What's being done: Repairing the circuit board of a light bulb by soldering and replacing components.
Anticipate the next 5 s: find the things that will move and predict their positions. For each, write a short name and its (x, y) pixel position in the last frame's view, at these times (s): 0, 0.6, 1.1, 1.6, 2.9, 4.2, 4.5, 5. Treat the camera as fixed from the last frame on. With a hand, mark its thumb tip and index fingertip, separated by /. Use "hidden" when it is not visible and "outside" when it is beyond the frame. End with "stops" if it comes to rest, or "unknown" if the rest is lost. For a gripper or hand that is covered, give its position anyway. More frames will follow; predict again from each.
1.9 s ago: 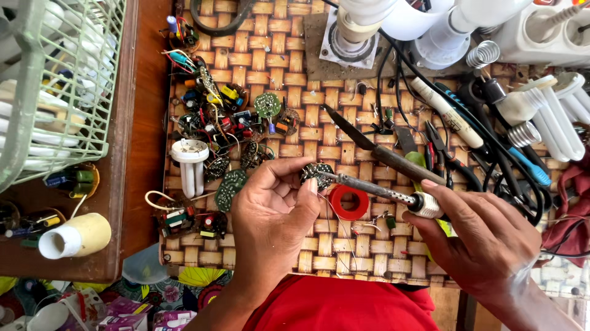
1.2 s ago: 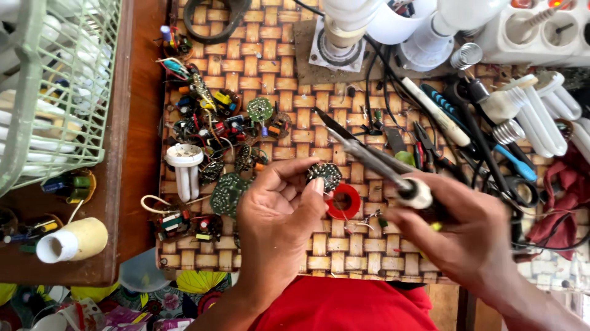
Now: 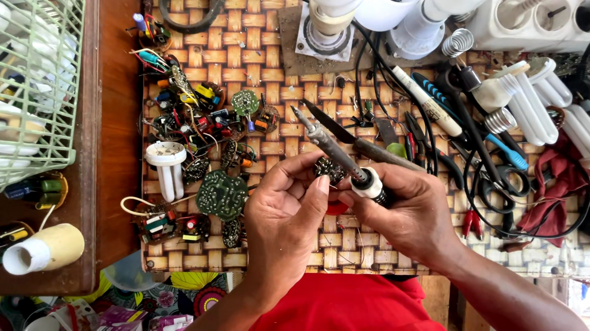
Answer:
soldering iron: (368, 183) (363, 183) (422, 191) (412, 195) (405, 197) (406, 197) (407, 193) (366, 104)
small round green circuit board with purple capacitor and red wires: (329, 170) (324, 172) (307, 170) (306, 169) (303, 172) (300, 173) (295, 170) (278, 162)
left hand: (325, 183)/(322, 157) (321, 182)/(316, 161) (303, 182)/(297, 160) (301, 180)/(296, 160) (298, 184)/(292, 162) (295, 184)/(291, 161) (289, 181)/(287, 159) (269, 170)/(272, 148)
right hand: (342, 196)/(344, 192) (340, 197)/(340, 193) (402, 203)/(416, 167) (395, 199)/(409, 172) (387, 202)/(404, 174) (388, 205)/(409, 176) (389, 199)/(407, 171) (367, 131)/(369, 92)

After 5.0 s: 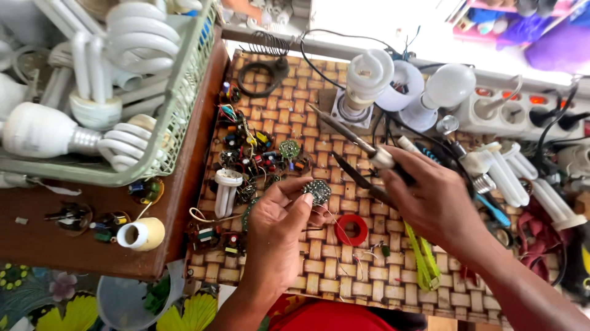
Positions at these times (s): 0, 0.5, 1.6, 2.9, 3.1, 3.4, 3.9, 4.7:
soldering iron: (383, 158) (301, 118) stops
small round green circuit board with purple capacitor and red wires: (316, 192) (299, 169) (328, 232) (373, 232) (375, 226) (383, 223) stops
left hand: (309, 197)/(312, 182) (295, 181)/(291, 165) (314, 238)/(317, 222) (375, 248)/(362, 217) (377, 240)/(366, 212) (386, 239)/(377, 212) (388, 237)/(375, 208) (375, 230)/(374, 212)
right hand: (385, 175)/(385, 150) (309, 137)/(304, 112) (400, 219)/(397, 215) (389, 248)/(390, 237) (388, 243)/(391, 233) (394, 240)/(397, 234) (394, 236)/(397, 231) (395, 238)/(399, 228)

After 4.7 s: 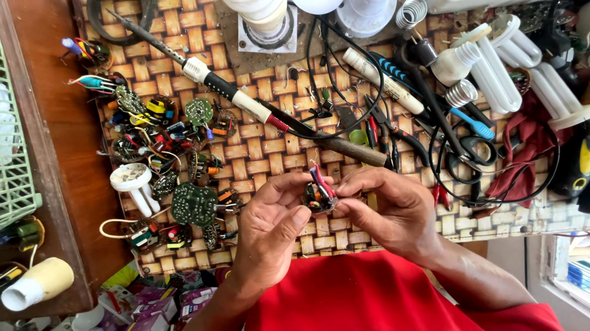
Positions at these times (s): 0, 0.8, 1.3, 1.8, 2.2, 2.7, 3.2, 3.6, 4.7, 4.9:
small round green circuit board with purple capacitor and red wires: (320, 197) (329, 195) (332, 200) (331, 198) (334, 199) (334, 199) (338, 201) (320, 198) (260, 199) (243, 198)
left hand: (306, 211)/(310, 179) (324, 224)/(316, 181) (321, 222)/(317, 194) (321, 212)/(317, 194) (320, 212)/(315, 195) (330, 225)/(317, 211) (343, 225)/(328, 214) (320, 223)/(305, 203) (249, 207)/(262, 195) (236, 207)/(241, 196)
right hand: (338, 207)/(343, 193) (346, 210)/(354, 200) (348, 212)/(352, 194) (350, 200)/(346, 182) (354, 198)/(348, 171) (352, 198)/(350, 187) (354, 193)/(341, 182) (340, 196)/(336, 181) (265, 195)/(256, 179) (248, 200)/(239, 182)

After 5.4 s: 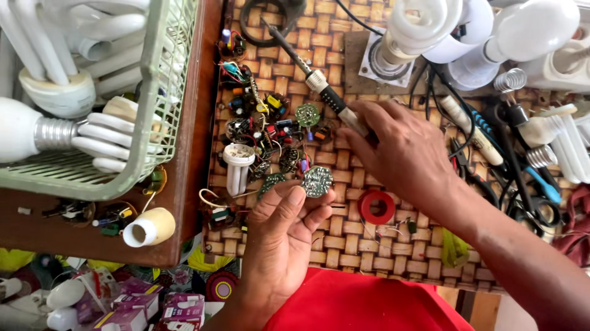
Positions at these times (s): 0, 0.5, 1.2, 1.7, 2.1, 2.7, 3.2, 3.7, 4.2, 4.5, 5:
soldering iron: (317, 82) (334, 87) (405, 202) (399, 206) (400, 206) (403, 208) (412, 213) (407, 182) (401, 168) (390, 170) (375, 157)
small round green circuit board with purple capacitor and red wires: (316, 181) (297, 171) (295, 159) (299, 161) (303, 161) (306, 164) (314, 168) (360, 189) (373, 192) (372, 196) (363, 192)
left hand: (298, 193)/(303, 186) (281, 185)/(287, 174) (280, 174)/(283, 158) (286, 178)/(287, 163) (289, 178)/(290, 163) (291, 180)/(288, 169) (298, 180)/(297, 171) (342, 201)/(340, 191) (357, 207)/(349, 195) (356, 209)/(349, 197) (345, 197)/(346, 195)
right hand: (345, 132)/(356, 106) (360, 123)/(365, 101) (409, 216)/(407, 187) (403, 217)/(402, 194) (404, 217)/(403, 194) (409, 217)/(409, 194) (416, 224)/(418, 198) (390, 204)/(398, 187) (394, 196)/(391, 177) (393, 195)/(390, 193) (385, 186)/(377, 179)

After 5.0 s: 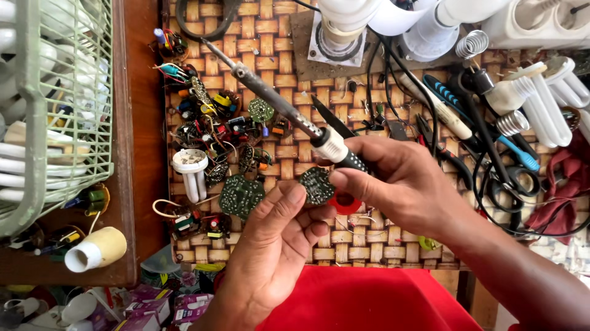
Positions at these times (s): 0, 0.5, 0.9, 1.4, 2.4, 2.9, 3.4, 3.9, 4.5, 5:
soldering iron: (331, 145) (326, 135) (331, 135) (402, 197) (368, 213) stops
small round green circuit board with purple capacitor and red wires: (317, 185) (319, 179) (317, 185) (261, 176) (243, 179) (246, 177) stops
left hand: (299, 192)/(303, 190) (304, 188)/(317, 185) (308, 199)/(306, 192) (257, 199)/(250, 192) (241, 203)/(233, 198) (245, 202)/(234, 208) (246, 202)/(234, 199) (246, 201)/(237, 195) (248, 201)/(235, 201) (248, 201)/(236, 200)
right hand: (335, 177)/(331, 169) (335, 162)/(320, 165) (336, 166)/(324, 163) (401, 216)/(402, 174) (367, 228)/(365, 196) stops

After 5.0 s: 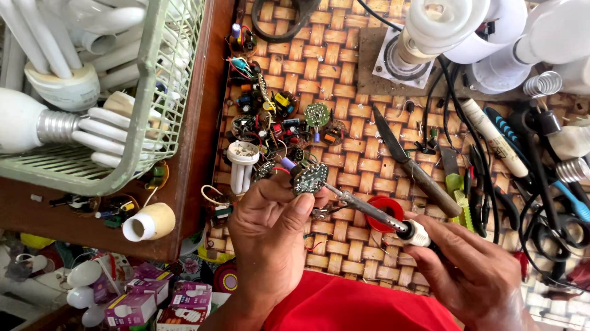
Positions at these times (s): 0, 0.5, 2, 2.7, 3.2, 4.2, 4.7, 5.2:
soldering iron: (415, 234) (416, 231) (447, 228) (462, 235) (466, 236) stops
small round green circuit board with purple capacitor and red wires: (310, 177) (311, 172) (324, 168) (338, 174) stops
left hand: (307, 203)/(295, 201) (308, 196)/(297, 198) (312, 182)/(308, 183) (322, 186)/(322, 183) (324, 189)/(325, 182) (323, 183)/(325, 177) stops
right hand: (413, 249)/(415, 218) (413, 245)/(421, 215) (446, 240)/(449, 210) (457, 247)/(466, 217) (460, 247)/(465, 216) (462, 244)/(467, 214) stops

